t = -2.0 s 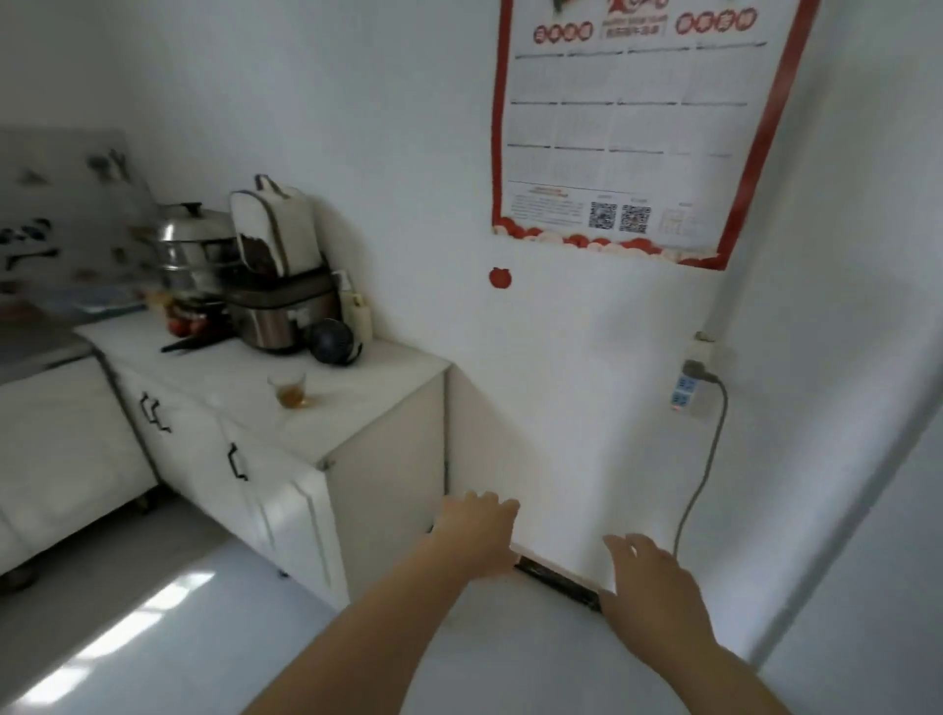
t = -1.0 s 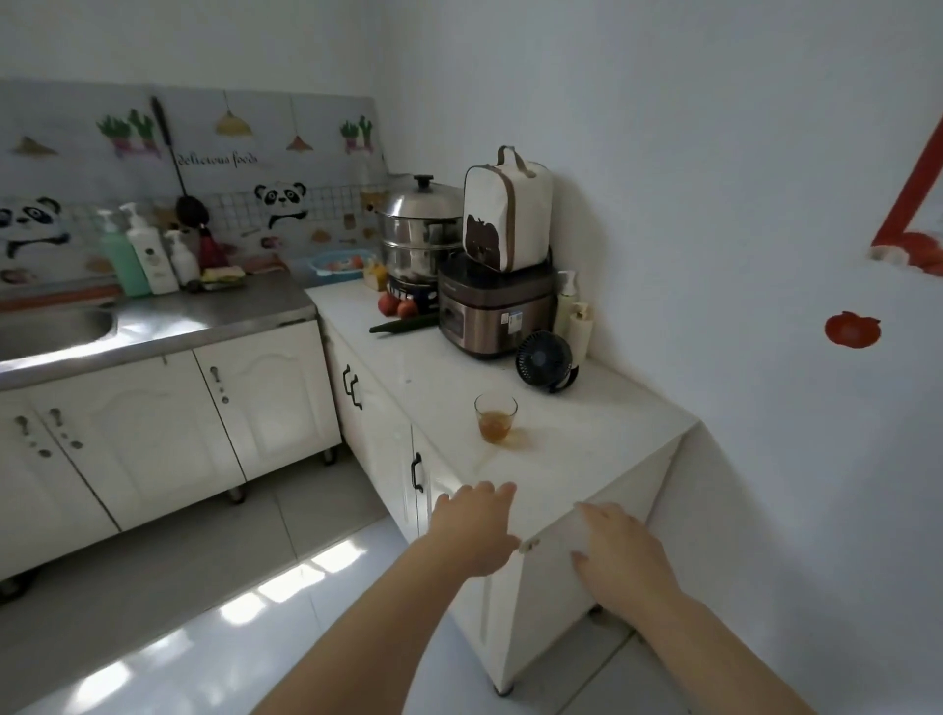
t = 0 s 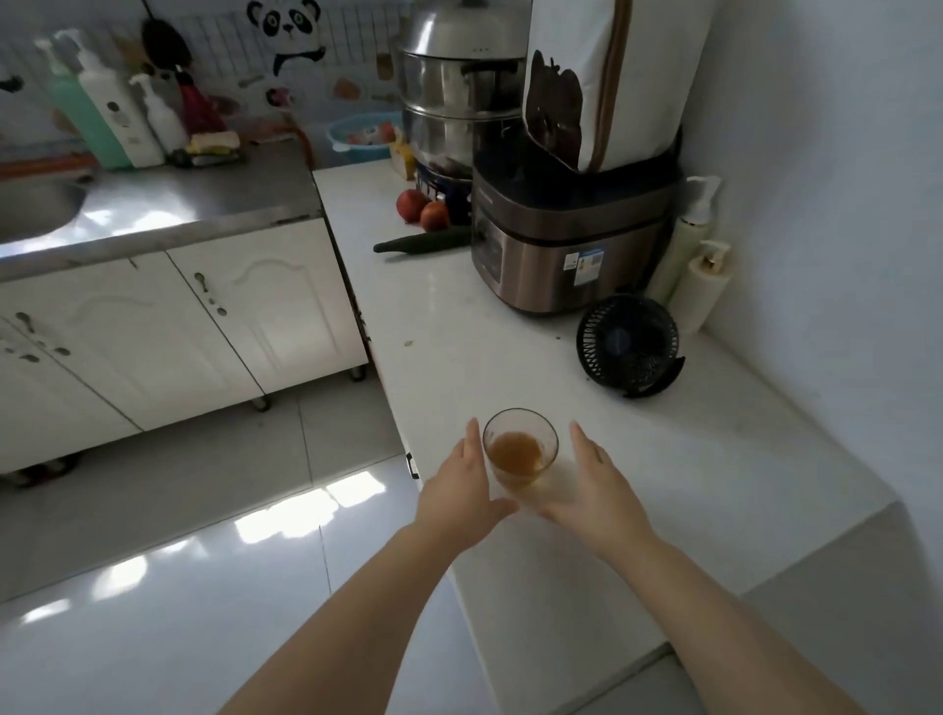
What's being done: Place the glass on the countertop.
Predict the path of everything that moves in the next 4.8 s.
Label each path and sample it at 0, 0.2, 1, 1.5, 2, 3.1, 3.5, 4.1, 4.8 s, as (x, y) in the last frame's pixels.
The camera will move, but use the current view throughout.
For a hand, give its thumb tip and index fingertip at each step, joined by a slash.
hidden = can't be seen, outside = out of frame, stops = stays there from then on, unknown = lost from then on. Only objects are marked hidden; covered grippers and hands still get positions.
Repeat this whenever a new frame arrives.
small clear glass of tea: (520, 448) (519, 448) (517, 439) (455, 395) (295, 387) outside outside outside outside
left hand: (521, 497)/(470, 409) (519, 488)/(475, 408) (515, 463)/(487, 410) (456, 423)/(421, 368) (301, 419)/(262, 364) outside outside outside outside
right hand: (529, 503)/(575, 416) (518, 493)/(553, 412) (509, 472)/(536, 411) (450, 432)/(473, 360) (288, 431)/(298, 348) outside outside outside outside

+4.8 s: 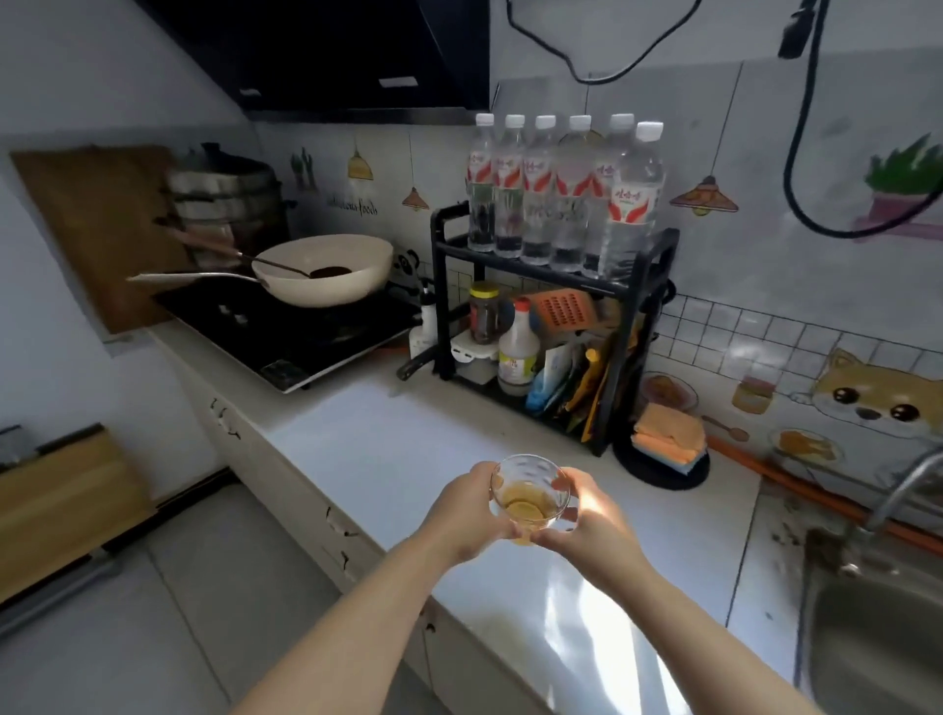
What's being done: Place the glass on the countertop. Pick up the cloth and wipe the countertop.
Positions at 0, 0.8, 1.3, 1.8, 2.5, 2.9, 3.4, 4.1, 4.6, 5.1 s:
small clear glass of tea: (529, 495) (505, 410) (507, 419) (511, 419) (513, 418) stops
left hand: (525, 528)/(508, 473) (499, 430)/(502, 401) (500, 435)/(507, 407) (506, 434)/(510, 410) (500, 434)/(508, 401) (515, 411)/(523, 386) (569, 445)/(580, 423) (587, 470)/(594, 452) (590, 472)/(596, 456) (587, 474)/(595, 462)
right hand: (527, 535)/(545, 474) (490, 429)/(524, 403) (497, 437)/(531, 413) (505, 441)/(535, 418) (509, 441)/(539, 415) (544, 452)/(572, 427) (626, 452)/(643, 431) (628, 425)/(659, 412) (658, 425)/(650, 429) (662, 432)/(656, 426)

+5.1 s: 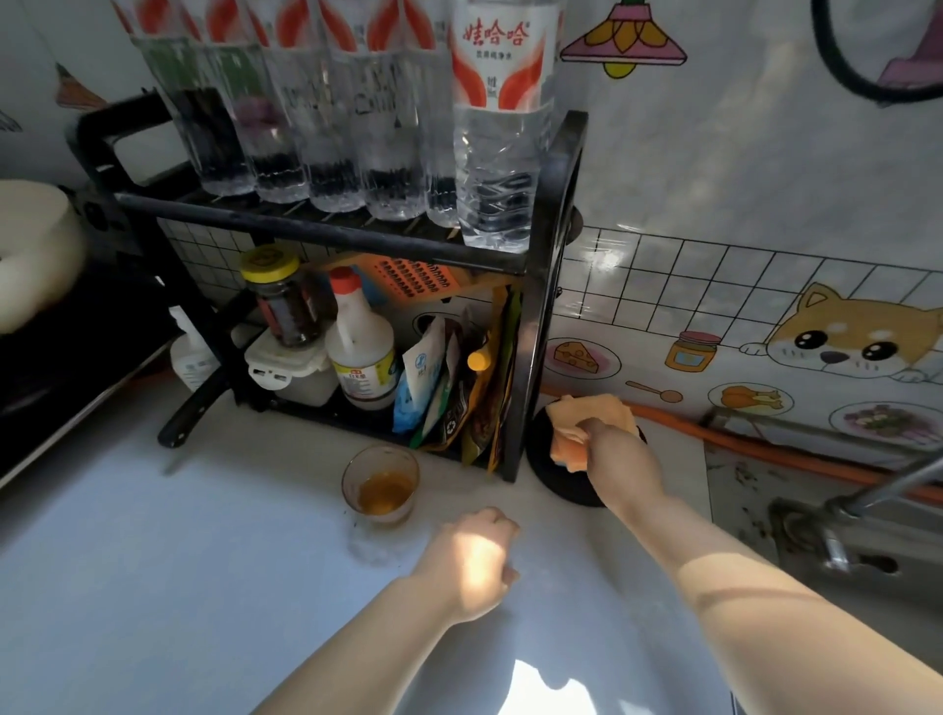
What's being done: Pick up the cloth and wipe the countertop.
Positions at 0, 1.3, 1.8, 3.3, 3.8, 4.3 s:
left hand: (513, 554)/(516, 515) outside unknown

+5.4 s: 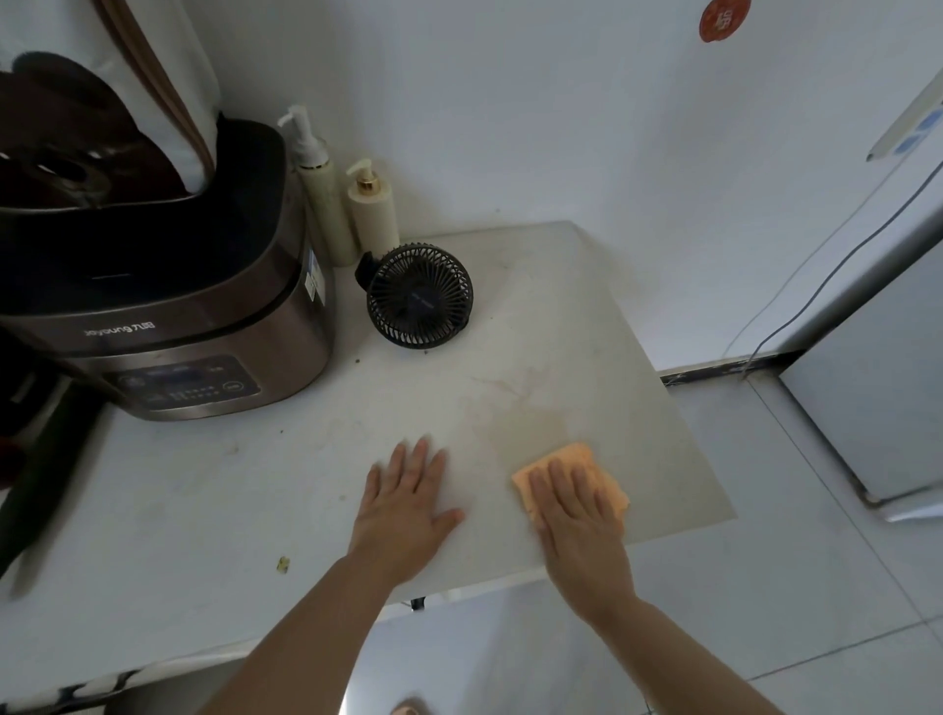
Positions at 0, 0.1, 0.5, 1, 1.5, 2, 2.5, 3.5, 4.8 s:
folded orange cloth: (567, 484) (568, 482) (578, 467) (516, 489) (533, 464) (527, 450) (581, 414) (545, 413) (526, 406)
left hand: (458, 505)/(439, 438) (457, 507)/(438, 440) (439, 507)/(416, 446) (430, 515)/(418, 446) (426, 519)/(418, 445) (424, 517)/(417, 443) (423, 517)/(413, 446) (409, 491)/(389, 426) (405, 489)/(390, 427)
right hand: (545, 495)/(537, 480) (546, 500)/(539, 478) (568, 505)/(551, 467) (488, 511)/(484, 498) (504, 480)/(506, 474) (497, 468)/(493, 457) (571, 421)/(567, 387) (566, 435)/(540, 402) (521, 432)/(500, 403)

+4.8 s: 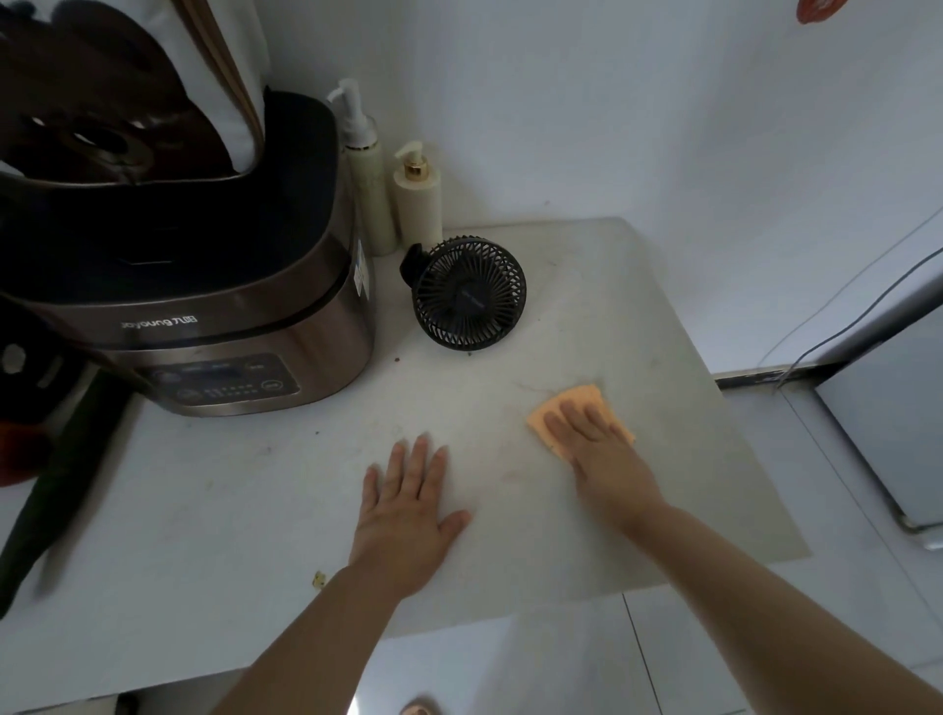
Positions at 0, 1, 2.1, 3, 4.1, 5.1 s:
folded orange cloth: (579, 420) (549, 492) (691, 489) (614, 408) (566, 401) (612, 480)
left hand: (461, 513)/(434, 436) (444, 494)/(432, 440) (444, 502)/(426, 447) stops
right hand: (574, 448)/(549, 413) (569, 567)/(524, 513) (679, 514)/(665, 455) (611, 439)/(596, 386) (560, 431)/(543, 377) (612, 525)/(585, 468)

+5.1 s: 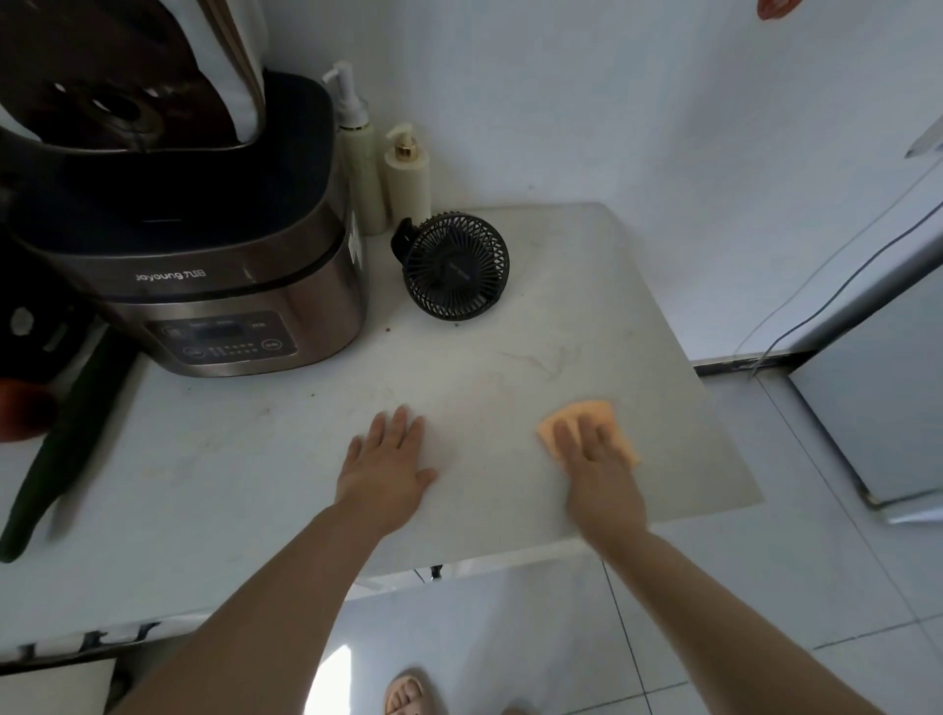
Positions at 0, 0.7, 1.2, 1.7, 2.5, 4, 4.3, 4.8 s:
folded orange cloth: (586, 433) (560, 451) (582, 448) (635, 434) (457, 487) outside hidden hidden
left hand: (429, 458)/(418, 409) (423, 474)/(416, 423) (427, 476)/(416, 423) (429, 475)/(418, 422) (370, 474)/(383, 423) outside unknown
right hand: (585, 471)/(563, 427) (545, 486)/(532, 426) (575, 482)/(560, 425) (630, 462)/(616, 410) (456, 558)/(431, 510) outside unknown

